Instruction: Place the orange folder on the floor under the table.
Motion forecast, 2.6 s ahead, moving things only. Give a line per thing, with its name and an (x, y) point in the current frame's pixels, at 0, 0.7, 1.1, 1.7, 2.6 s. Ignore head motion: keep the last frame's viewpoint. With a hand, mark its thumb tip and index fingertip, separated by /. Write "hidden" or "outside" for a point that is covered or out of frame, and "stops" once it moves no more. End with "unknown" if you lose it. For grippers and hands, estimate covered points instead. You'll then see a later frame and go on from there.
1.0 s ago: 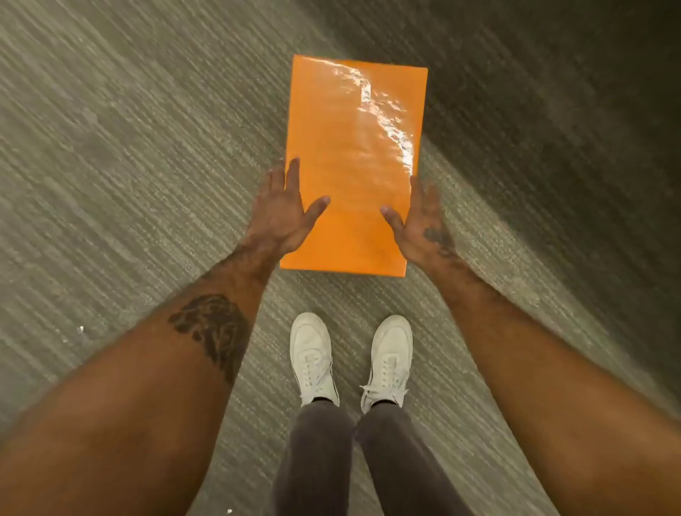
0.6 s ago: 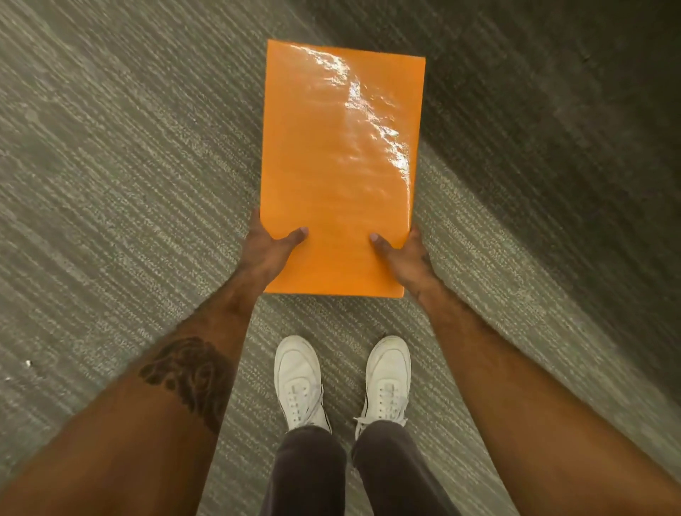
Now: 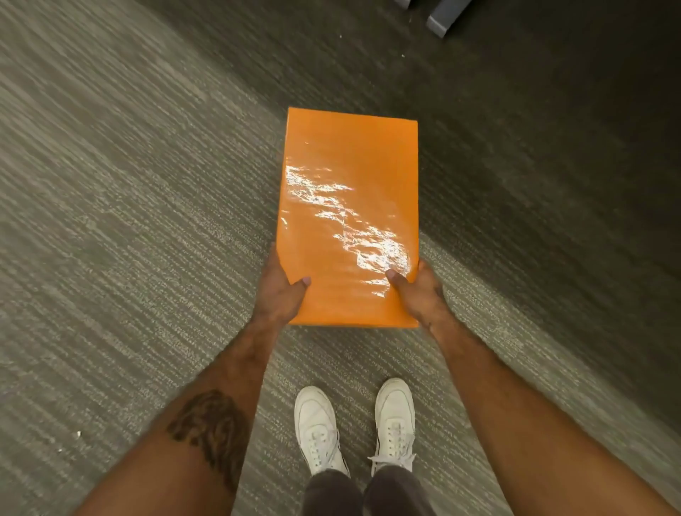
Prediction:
glossy orange folder: (349, 218) (470, 38) (507, 14) (517, 37) (518, 35)
left hand: (308, 275)/(280, 240) (386, 83)/(368, 22) (428, 41)/outside (453, 51)/(454, 15) (453, 68)/(449, 55)
right hand: (388, 267)/(406, 260) (495, 121)/(513, 129) (522, 89)/(531, 105) (519, 99)/(531, 107) (510, 105)/(515, 110)

